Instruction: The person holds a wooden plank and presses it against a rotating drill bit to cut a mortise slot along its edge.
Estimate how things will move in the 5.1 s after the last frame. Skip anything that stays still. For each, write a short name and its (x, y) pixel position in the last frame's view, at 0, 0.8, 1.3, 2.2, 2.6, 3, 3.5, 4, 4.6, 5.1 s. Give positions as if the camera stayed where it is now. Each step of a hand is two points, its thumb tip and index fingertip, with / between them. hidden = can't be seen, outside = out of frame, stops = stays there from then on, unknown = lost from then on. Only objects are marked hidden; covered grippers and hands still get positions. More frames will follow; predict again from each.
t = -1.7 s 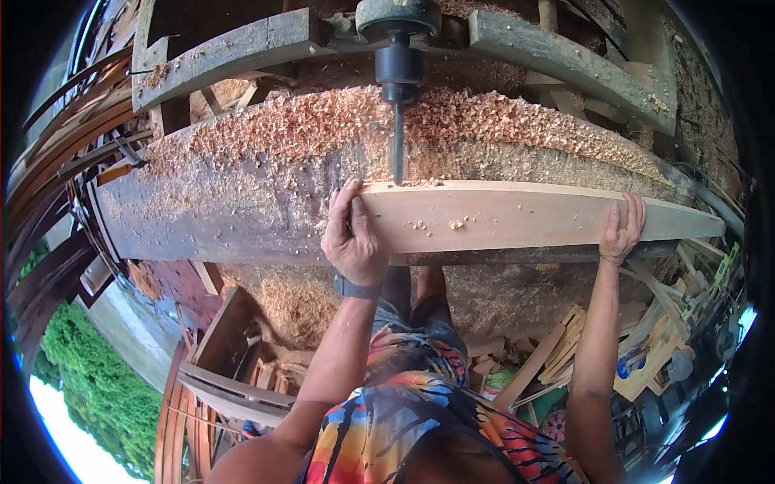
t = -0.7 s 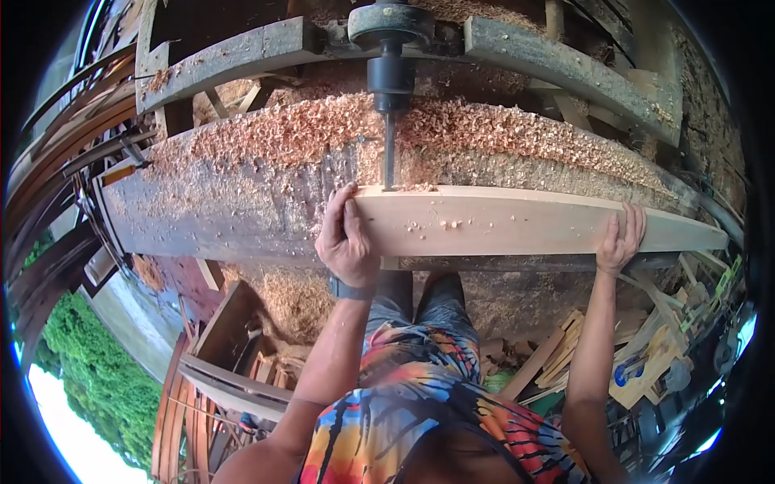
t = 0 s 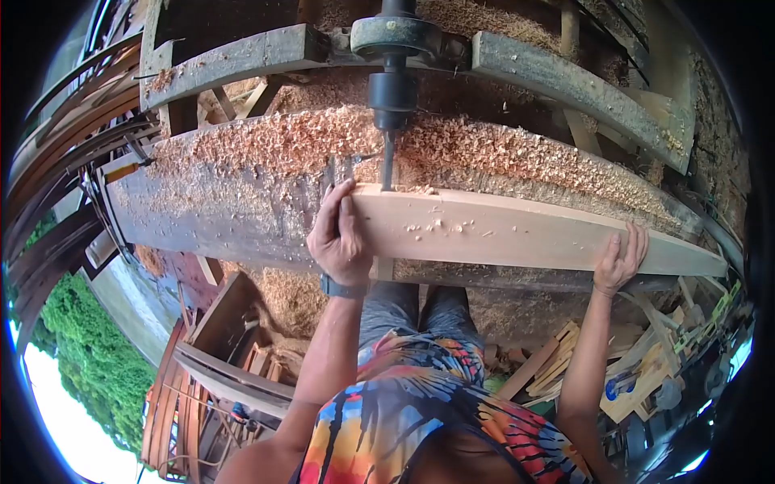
long pale wooden plank: (533, 235) (523, 243) (522, 217) (519, 241) (519, 214) (514, 251) (518, 230) (517, 245) (529, 217) (525, 216)
left hand: (343, 198)/(348, 181) (336, 214)/(342, 199) (337, 173)/(342, 157) (333, 206)/(341, 190) (332, 161)/(339, 147) (330, 225)/(339, 210) (328, 189)/(336, 175) (330, 209)/(338, 193) (334, 162)/(342, 150) (328, 159)/(334, 147)
right hand: (617, 231)/(628, 221) (611, 240)/(624, 229) (619, 223)/(631, 215) (611, 238)/(624, 227) (619, 222)/(630, 213) (605, 246)/(618, 234) (612, 231)/(624, 221) (611, 240)/(620, 229) (621, 222)/(631, 211) (619, 220)/(629, 210)

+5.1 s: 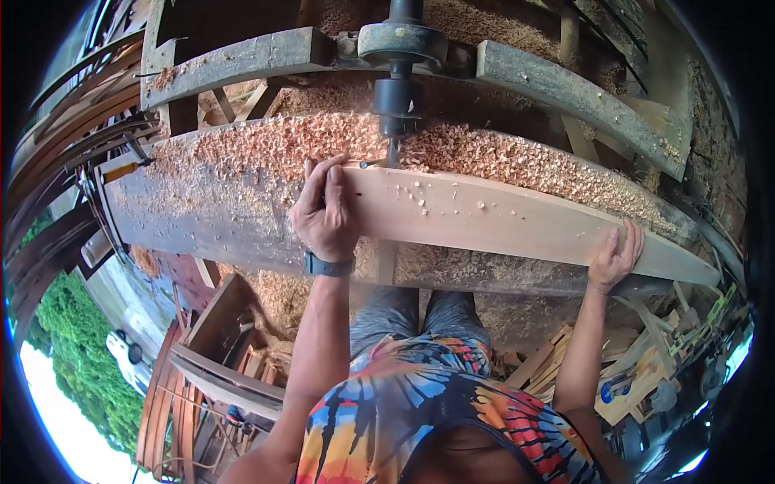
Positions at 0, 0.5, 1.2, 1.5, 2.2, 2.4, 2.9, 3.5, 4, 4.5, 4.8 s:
long pale wooden plank: (526, 223) (508, 252) (516, 238) (518, 220) (517, 221) (514, 234) (516, 221) (507, 250) (511, 239) (521, 221) (518, 242)
left hand: (332, 164)/(339, 152) (321, 220)/(328, 206) (329, 201)/(337, 186) (331, 179)/(339, 166) (329, 166)/(337, 155) (327, 192)/(336, 179) (330, 165)/(336, 152) (324, 219)/(333, 206) (323, 200)/(331, 187) (322, 163)/(332, 151) (325, 196)/(332, 183)
right hand: (616, 226)/(626, 216) (601, 249)/(613, 236) (610, 241)/(620, 228) (617, 231)/(626, 218) (615, 228)/(625, 218) (611, 237)/(623, 225) (615, 226)/(626, 216) (602, 247)/(614, 236) (606, 239)/(618, 229) (614, 224)/(624, 214) (607, 238)/(618, 227)

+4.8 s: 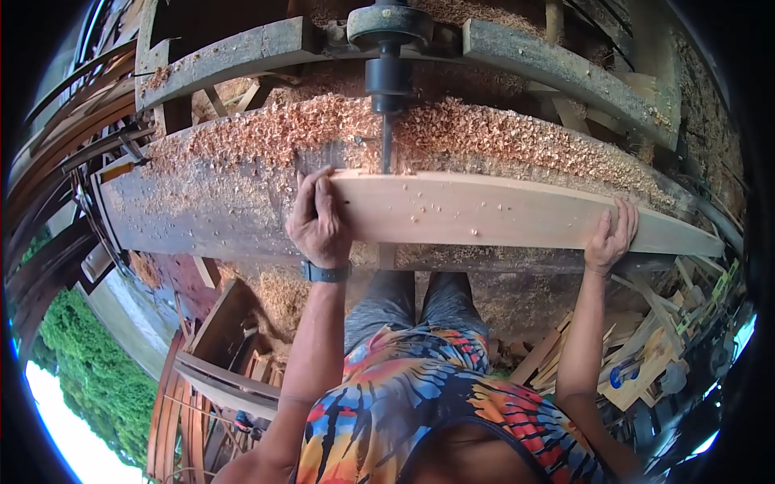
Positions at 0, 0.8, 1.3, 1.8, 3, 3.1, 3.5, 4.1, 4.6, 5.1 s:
long pale wooden plank: (518, 213) (527, 197) (519, 198) (505, 226) (510, 234) (509, 229) (511, 205) (522, 193) stops
left hand: (321, 178)/(328, 165) (321, 156)/(328, 145) (315, 152)/(320, 140) (314, 203)/(321, 192) (318, 213)/(322, 201) (316, 206)/(322, 195) (312, 173)/(318, 161) (322, 150)/(328, 140) (321, 159)/(321, 143) (310, 150)/(312, 134)
right hand: (606, 209)/(616, 198) (610, 198)/(622, 190) (607, 200)/(618, 193) (599, 219)/(610, 209) (598, 223)/(610, 212) (599, 220)/(611, 208) (603, 206)/(616, 195) (610, 197)/(621, 189) (607, 198)/(619, 189) (604, 193)/(616, 186)

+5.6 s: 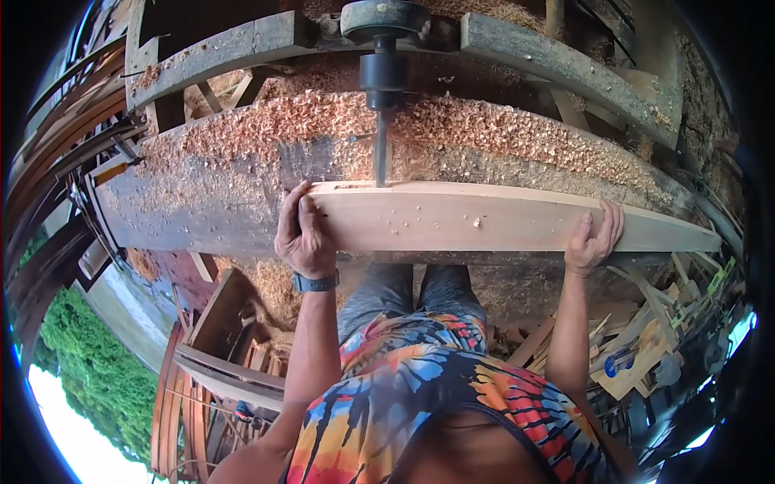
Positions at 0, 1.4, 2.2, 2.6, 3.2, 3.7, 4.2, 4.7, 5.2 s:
long pale wooden plank: (503, 219) (502, 210) (515, 195) (525, 189) (515, 191) (513, 200) (503, 220) (503, 197) (495, 216)
left hand: (302, 197)/(303, 182) (304, 187)/(304, 172) (302, 161)/(305, 147) (307, 147)/(310, 135) (300, 154)/(305, 142) (294, 161)/(299, 149) (297, 193)/(301, 179) (293, 163)/(299, 150) (293, 198)/(300, 185)
right hand: (588, 209)/(603, 200) (593, 206)/(606, 196) (597, 196)/(611, 187) (596, 196)/(615, 182) (591, 200)/(609, 187) (588, 197)/(607, 188) (582, 212)/(599, 202) (587, 198)/(604, 187) (577, 214)/(596, 200)

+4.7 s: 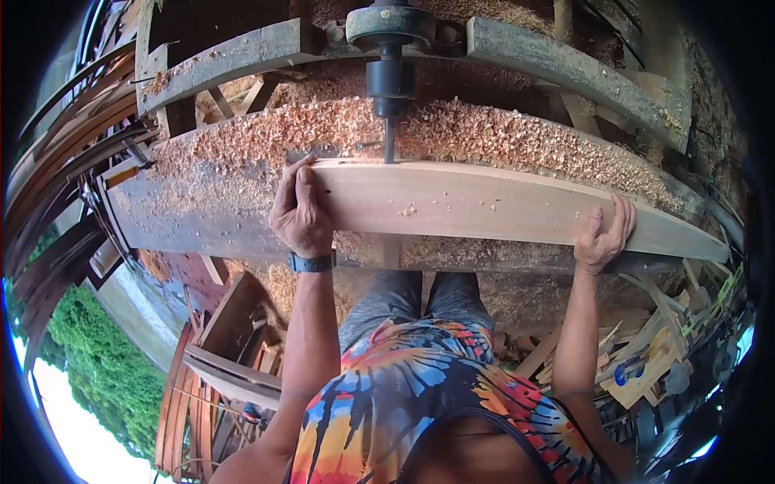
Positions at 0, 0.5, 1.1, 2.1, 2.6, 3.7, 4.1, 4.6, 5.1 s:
long pale wooden plank: (511, 204) (503, 224) (502, 214) (514, 197) (525, 198) (559, 196) (543, 195) (534, 195) (561, 200)
left hand: (302, 169)/(307, 157) (302, 205)/(309, 191) (301, 192)/(306, 180) (297, 152)/(298, 144) (295, 157)/(303, 161) (336, 153)/(343, 161) (315, 148)/(329, 164) (281, 150)/(298, 162) (330, 150)/(343, 167)
right hand: (597, 205)/(615, 194) (587, 221)/(606, 207) (591, 215)/(608, 200) (616, 198)/(633, 185) (672, 203)/(664, 212) (688, 206)/(679, 212) (686, 210)/(679, 216) (684, 215)/(677, 223) (690, 214)/(686, 228)

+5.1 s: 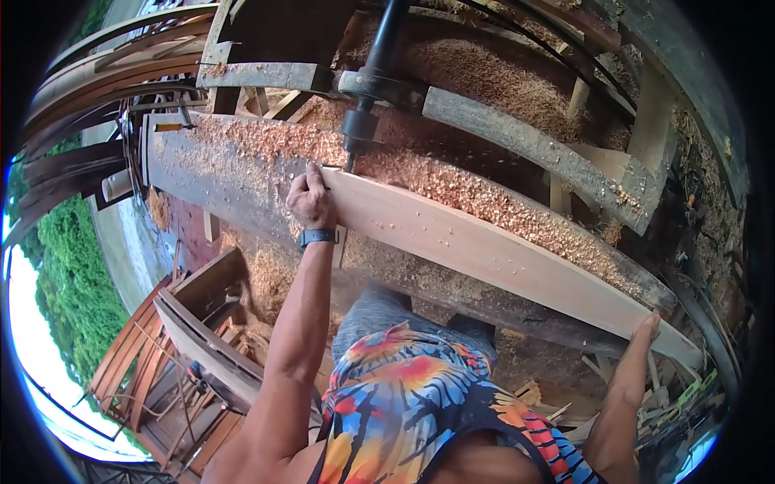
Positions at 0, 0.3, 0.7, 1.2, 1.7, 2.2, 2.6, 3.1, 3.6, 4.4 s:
long pale wooden plank: (499, 255) (486, 250) (479, 248) (496, 257) (474, 248) (500, 249) (490, 249) (473, 238) (434, 278) (342, 239)
left hand: (311, 163)/(319, 178) (291, 158)/(302, 170) (288, 157)/(298, 172) (310, 164)/(319, 181) (281, 155)/(294, 165) (308, 164)/(318, 180) (295, 159)/(306, 173) (281, 152)/(291, 163) (247, 207)/(260, 214) (185, 166)/(193, 171)
right hand: (655, 305)/(648, 320) (651, 304)/(643, 314) (647, 306)/(638, 321) (654, 307)/(647, 322) (649, 301)/(643, 315) (660, 299)/(653, 310) (656, 298)/(652, 314) (646, 297)/(647, 311) (627, 308)/(626, 323) (563, 288)/(582, 321)

